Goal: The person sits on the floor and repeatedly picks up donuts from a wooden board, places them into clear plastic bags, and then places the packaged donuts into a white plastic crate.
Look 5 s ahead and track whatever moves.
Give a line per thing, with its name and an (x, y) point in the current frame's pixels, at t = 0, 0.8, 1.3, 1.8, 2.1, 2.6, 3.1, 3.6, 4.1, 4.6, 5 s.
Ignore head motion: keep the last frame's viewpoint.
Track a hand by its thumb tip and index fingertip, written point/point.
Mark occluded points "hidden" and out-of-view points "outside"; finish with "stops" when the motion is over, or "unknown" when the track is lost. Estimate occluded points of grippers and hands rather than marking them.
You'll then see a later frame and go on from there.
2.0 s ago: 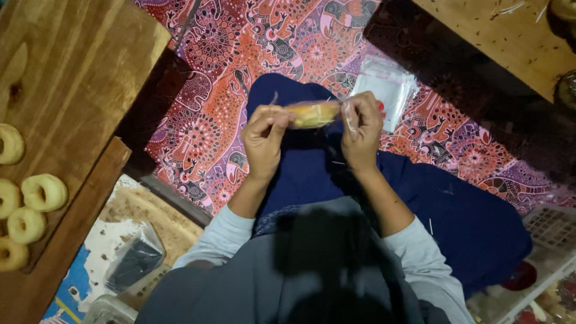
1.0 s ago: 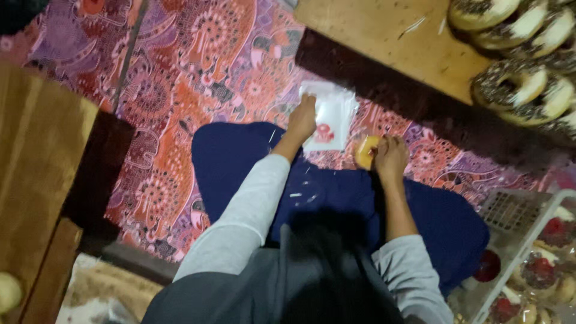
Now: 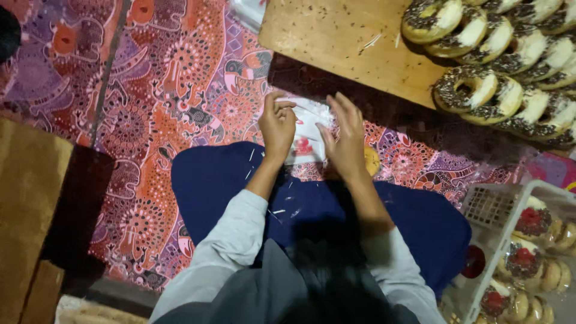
chocolate sprinkle and cheese donut: (464, 89) (464, 89) (464, 89) (464, 89) (464, 89) (435, 141) (373, 124) (280, 170) (176, 233) (169, 212) (188, 221)
clear plastic bag with red logo: (304, 133) (368, 163) (404, 154) (365, 136) (356, 121) (350, 116) (370, 133) (277, 177) (170, 236) (163, 215) (185, 223)
left hand: (291, 108)/(288, 94) (347, 154)/(349, 147) (376, 183)/(379, 170) (343, 108)/(342, 101) (333, 101)/(337, 96) (322, 96)/(333, 95) (367, 147)/(355, 117) (293, 197)/(296, 182) (204, 184)/(209, 179) (198, 198)/(200, 185) (195, 179)/(210, 175)
right hand: (323, 126)/(330, 108) (367, 168)/(365, 158) (368, 168)/(397, 136) (441, 145)/(463, 129) (443, 130)/(512, 67) (409, 156)/(453, 122) (367, 133)/(393, 108) (300, 169)/(309, 138) (209, 196)/(200, 187) (246, 200)/(245, 173) (245, 173)/(236, 172)

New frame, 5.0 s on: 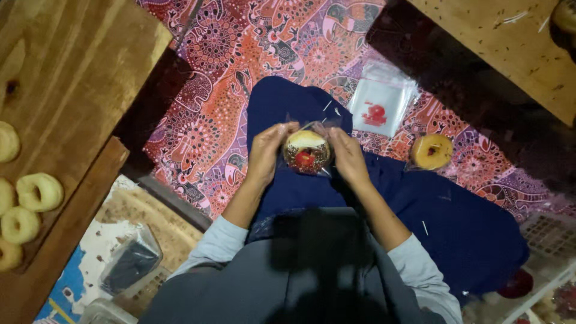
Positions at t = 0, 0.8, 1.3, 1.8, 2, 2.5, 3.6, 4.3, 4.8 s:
chocolate sprinkle and cheese donut: (306, 152) (397, 133) (440, 157) stops
chocolate sprinkle and cheese donut: (565, 18) (565, 18) (565, 18) (565, 18) (565, 18) (565, 18) (558, 22) (444, 63) (408, 84)
clear plastic bag with red logo: (306, 152) (395, 133) (440, 157) stops
clear plastic bag with red logo: (380, 103) (380, 103) (376, 106) (383, 103) (393, 106) (418, 112) (403, 61) (429, 60) (412, 90)
left hand: (281, 126)/(294, 126) (378, 116)/(373, 108) (366, 101)/(371, 91) (388, 110)/(393, 96) (395, 96)/(382, 72) (417, 101)/(424, 93) (379, 36)/(399, 38) (431, 74)/(432, 57) (408, 143)/(412, 128)
right hand: (330, 131)/(319, 129) (416, 125)/(408, 129) (431, 112)/(441, 101) (407, 95)/(416, 89) (410, 99)/(409, 96) (430, 106)/(437, 87) (521, 56)/outside (427, 94)/(475, 60) (397, 114)/(428, 80)

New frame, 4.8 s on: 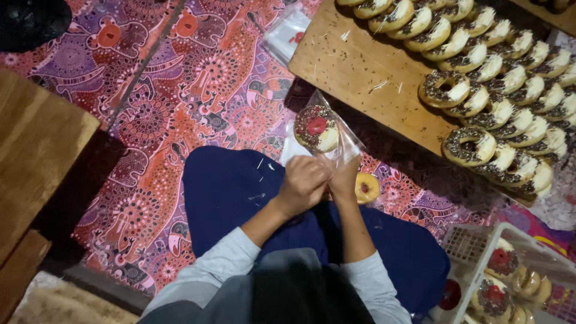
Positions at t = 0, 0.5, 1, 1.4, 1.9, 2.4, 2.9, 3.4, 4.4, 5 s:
chocolate sprinkle and cheese donut: (317, 129) (230, 194) (219, 208) (235, 206) (229, 182) (228, 194) (239, 182) (340, 173) (334, 195) (334, 195)
clear plastic bag with red logo: (324, 132) (231, 194) (221, 204) (236, 205) (230, 178) (228, 194) (240, 182) (339, 173) (334, 195) (334, 195)
clear plastic bag with red logo: (293, 151) (293, 151) (293, 151) (293, 151) (293, 151) (293, 151) (293, 151) (293, 151) (312, 146) (322, 138)
left hand: (328, 177)/(329, 164) (215, 181)/(218, 179) (211, 187)/(215, 180) (223, 192)/(228, 190) (210, 198)/(210, 185) (204, 182)/(209, 184) (219, 192)/(216, 201) (310, 144)/(305, 134) (303, 141)/(304, 135) (322, 115)/(318, 99)
right hand: (317, 153)/(336, 123) (251, 191)/(247, 178) (221, 195)/(214, 183) (257, 174)/(253, 159) (240, 197)/(247, 172) (246, 173)/(241, 172) (262, 184)/(267, 190) (352, 157)/(346, 163) (328, 131)/(334, 123) (340, 124)/(336, 118)

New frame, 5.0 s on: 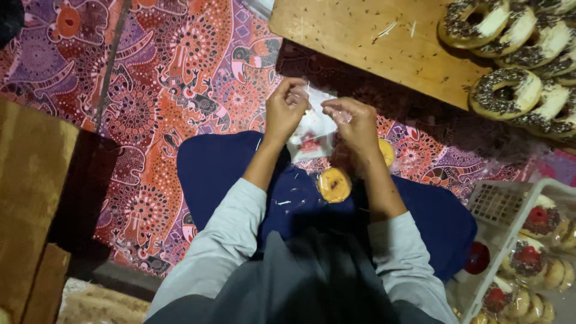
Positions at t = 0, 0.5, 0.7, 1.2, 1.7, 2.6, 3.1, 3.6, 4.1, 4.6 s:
chocolate sprinkle and cheese donut: (473, 22) (473, 22) (473, 22) (473, 22) (451, 39) (372, 104) (373, 124) (344, 120) (354, 110) (297, 142)
clear plastic bag with red logo: (312, 129) (335, 121) (348, 102) (395, 92) (358, 69) (337, 68) (317, 78) (334, 114) (352, 121) (294, 154)
left hand: (311, 100)/(305, 81) (330, 110)/(333, 102) (356, 138)/(361, 134) (379, 102)/(389, 71) (330, 36)/(346, 38) (319, 55)/(332, 36) (293, 58)/(307, 52) (307, 85)/(331, 73) (361, 181)/(333, 153) (309, 211)/(309, 186)
right hand: (332, 111)/(327, 104) (349, 125)/(349, 105) (358, 124)/(370, 90) (376, 111)/(389, 81) (446, 72)/(506, 12) (361, 128)/(400, 93) (357, 155)/(410, 117) (337, 144)/(375, 117) (370, 152)/(389, 117) (305, 181)/(315, 142)

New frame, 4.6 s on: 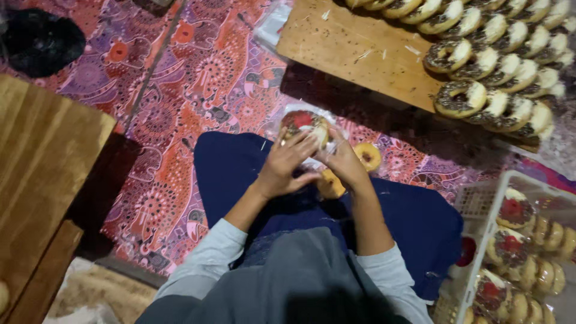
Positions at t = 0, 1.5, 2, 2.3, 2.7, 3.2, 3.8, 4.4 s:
chocolate sprinkle and cheese donut: (331, 184) (331, 184) (331, 184) (331, 184) (331, 184) (333, 187) (348, 187) (370, 188)
chocolate sprinkle and cheese donut: (304, 130) (251, 186) (255, 192) (254, 179) (246, 172) (323, 168) (327, 173) (336, 165)
clear plastic bag with red logo: (331, 184) (331, 184) (331, 184) (331, 184) (331, 184) (333, 187) (348, 187) (370, 188)
clear plastic bag with red logo: (302, 128) (261, 183) (257, 188) (256, 179) (247, 173) (320, 170) (324, 173) (329, 164)
left hand: (316, 170)/(316, 145) (226, 170)/(234, 165) (215, 168)/(232, 165) (224, 169)/(232, 173) (228, 180)/(228, 189) (301, 175)/(299, 175) (330, 166)/(334, 164) (362, 197)/(364, 169)
right hand: (312, 150)/(320, 119) (298, 160)/(298, 151) (263, 173)/(256, 169) (269, 156)/(268, 162) (267, 168)/(275, 174) (329, 162)/(329, 160) (359, 158)/(356, 160) (404, 177)/(382, 170)

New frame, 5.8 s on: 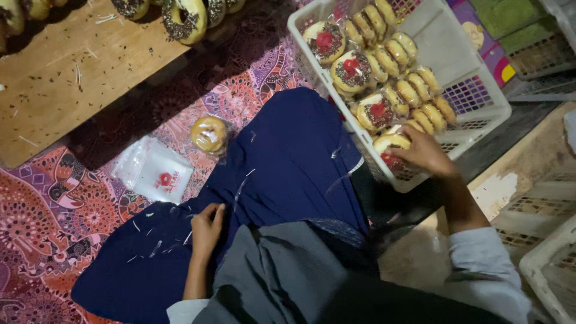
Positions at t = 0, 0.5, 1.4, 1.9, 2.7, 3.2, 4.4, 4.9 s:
donut wrapped in clear plastic: hidden hidden hidden (142, 160) (406, 58) (392, 74) (408, 76) (377, 102)
chocolate sprinkle and cheese donut: (209, 134) (209, 134) (181, 148) (136, 162) (399, 79) hidden (386, 97) (386, 97)
chocolate sprinkle and cheese donut: (393, 151) (423, 126) (411, 119) stops
clear plastic bag with red logo: (209, 134) (209, 134) (181, 148) (136, 162) (399, 79) hidden (386, 97) (386, 97)
clear plastic bag with red logo: (393, 151) (423, 126) (411, 119) stops
left hand: (223, 204)/(223, 210) (209, 201)/(208, 207) (168, 151)/(180, 144) (161, 167)/(130, 157) (245, 199)/(250, 182) (248, 198)/(251, 184) (222, 208)/(220, 199) (207, 208)/(204, 204)
right hand: (392, 149)/(399, 130) (426, 104)/(439, 110) (178, 133)/(177, 128) (193, 115)/(196, 97) (415, 57)/(413, 44) (389, 74)/(404, 56) (396, 80)/(409, 60) (279, 154)/(271, 135)

